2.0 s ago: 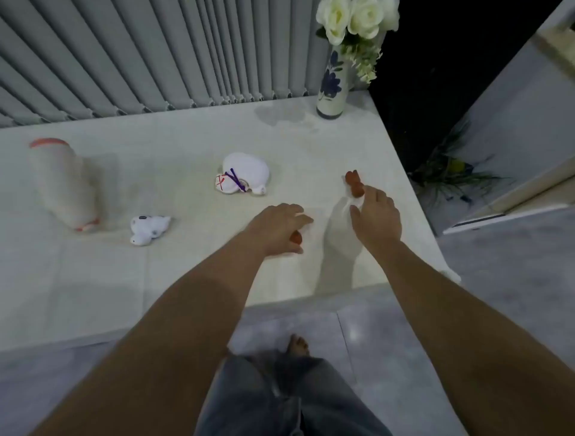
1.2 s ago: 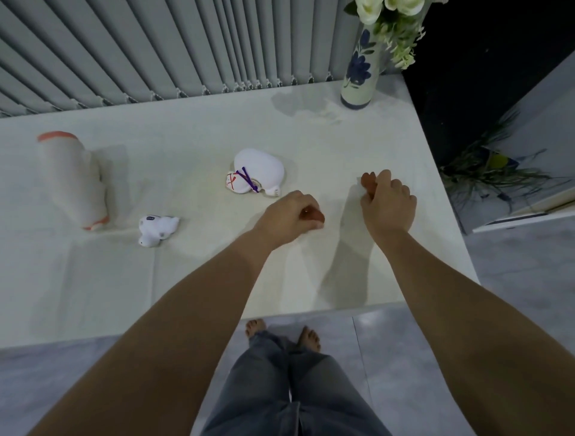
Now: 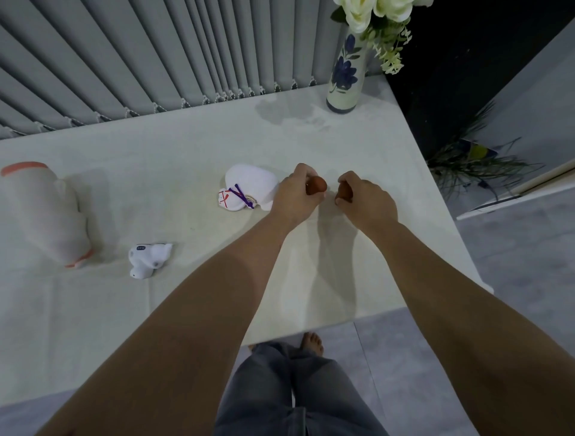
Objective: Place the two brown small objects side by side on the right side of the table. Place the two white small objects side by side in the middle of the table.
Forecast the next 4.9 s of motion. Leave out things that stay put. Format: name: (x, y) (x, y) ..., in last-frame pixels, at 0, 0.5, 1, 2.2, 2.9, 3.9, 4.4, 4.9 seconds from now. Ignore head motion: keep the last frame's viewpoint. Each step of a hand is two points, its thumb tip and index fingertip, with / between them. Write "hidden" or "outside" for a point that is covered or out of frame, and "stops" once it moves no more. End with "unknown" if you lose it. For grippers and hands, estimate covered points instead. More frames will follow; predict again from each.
small brown figurine: (315, 186) (312, 189) (325, 175) hidden (330, 176) stops
small brown figurine: (344, 191) (344, 189) (347, 173) (337, 176) stops
small white animal figurine: (148, 259) (148, 259) (148, 259) (148, 259) (159, 253) (180, 202) (197, 193) (233, 183)
white animal figurine with purple cord and red markings: (247, 188) (247, 188) (247, 188) (247, 188) (240, 185) (248, 179) (253, 179) (271, 173)
left hand: (323, 194)/(315, 180) (315, 198)/(315, 179) (322, 180)/(326, 161) (289, 180)/(280, 154) (162, 262)/(144, 246) (188, 201)/(192, 201) (201, 199)/(187, 194) (231, 192)/(224, 182)
right hand: (344, 198)/(342, 185) (345, 197)/(346, 184) (347, 180)/(348, 168) (315, 172)/(321, 147) (252, 208)/(242, 168) (253, 182)/(261, 175) (257, 195)/(265, 175) (282, 180)/(281, 166)

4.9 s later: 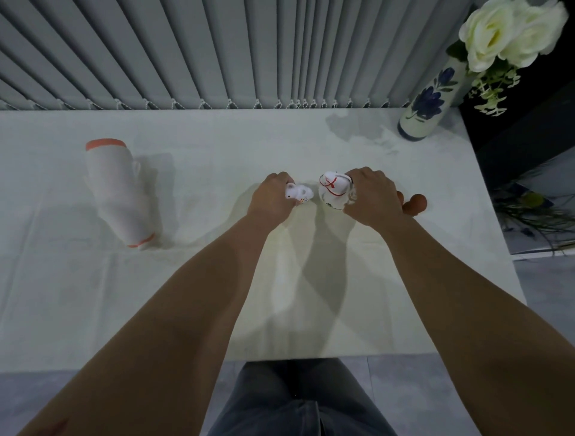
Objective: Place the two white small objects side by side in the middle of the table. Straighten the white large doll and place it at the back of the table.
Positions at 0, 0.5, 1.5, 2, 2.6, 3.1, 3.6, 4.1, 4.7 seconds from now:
large white ceramic doll: (119, 192) (119, 192) (119, 192) (119, 192) (120, 188) (127, 178) (126, 176) (137, 188) (148, 186)
left hand: (295, 201)/(289, 190) (287, 200)/(295, 188) (269, 204)/(269, 178) (167, 210)/(163, 191) (96, 208)/(102, 165) (121, 203)/(109, 152) (130, 206)/(132, 176) (142, 217)/(145, 182) (141, 214)/(136, 182)
right hand: (347, 199)/(348, 184) (355, 196)/(347, 178) (320, 193)/(327, 158) (224, 208)/(222, 191) (114, 236)/(141, 190) (117, 206)/(144, 180) (84, 149)/(120, 151) (97, 145)/(141, 155) (143, 228)/(170, 191)

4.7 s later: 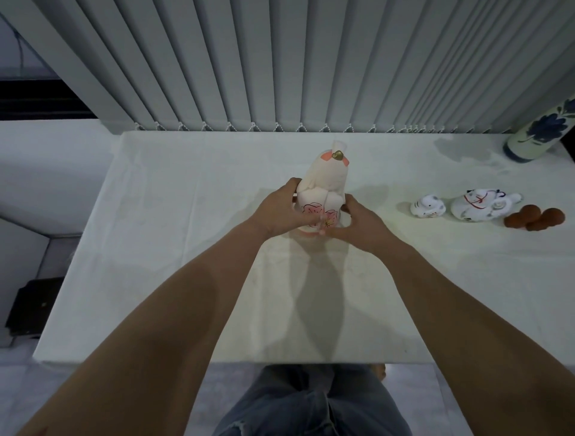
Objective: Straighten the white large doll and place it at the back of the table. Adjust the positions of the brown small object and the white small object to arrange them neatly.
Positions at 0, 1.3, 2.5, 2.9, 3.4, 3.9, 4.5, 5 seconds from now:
small brown figurine: (522, 217) (522, 217) (522, 217) (522, 217) (522, 217) (522, 217) (523, 214) (521, 173)
small brown figurine: (545, 219) (545, 219) (545, 219) (545, 219) (545, 219) (545, 219) (548, 217) (558, 173)
large white ceramic doll: (322, 191) (399, 169) (506, 110) (500, 113) (501, 101) stops
left hand: (322, 216)/(308, 188) (402, 192)/(386, 165) (511, 127)/(492, 106) (506, 130)/(488, 109) (507, 118)/(488, 100) (520, 140)/(507, 128) (533, 220)/(525, 203) (530, 179)/(523, 169)
right hand: (317, 229)/(331, 198) (391, 204)/(406, 184) (499, 141)/(508, 123) (493, 142)/(502, 127) (492, 128)/(503, 117) (536, 150)/(546, 141) (549, 221)/(541, 206) (560, 174)/(561, 167)

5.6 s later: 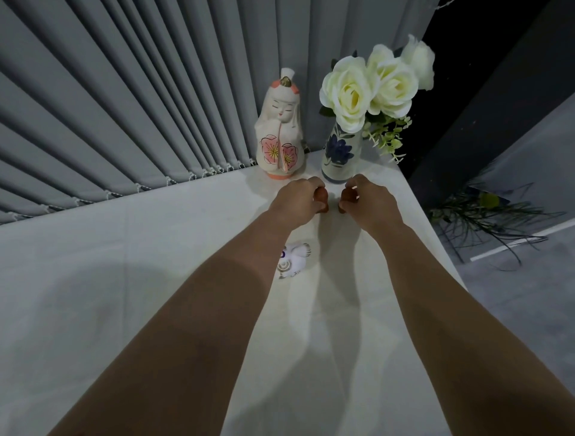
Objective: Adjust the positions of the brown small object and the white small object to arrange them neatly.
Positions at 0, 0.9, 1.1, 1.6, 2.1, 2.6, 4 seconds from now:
small white animal figurine: (224, 280) (224, 280) (224, 280) (224, 280) (223, 273) (233, 201) (244, 184)
white animal figurine with purple cord and red markings: (289, 261) (289, 261) (289, 261) (262, 269) (266, 264) (272, 203) (269, 191)
left hand: (323, 205)/(320, 186) (321, 202)/(317, 179) (293, 210)/(287, 198) (230, 280)/(226, 256) (213, 280)/(217, 266) (223, 208)/(226, 194) (229, 185)/(239, 170)
right hand: (345, 200)/(349, 185) (351, 191)/(361, 176) (344, 197)/(350, 182) (274, 280)/(273, 241) (278, 279)/(281, 253) (282, 220)/(291, 199) (281, 200)/(284, 178)

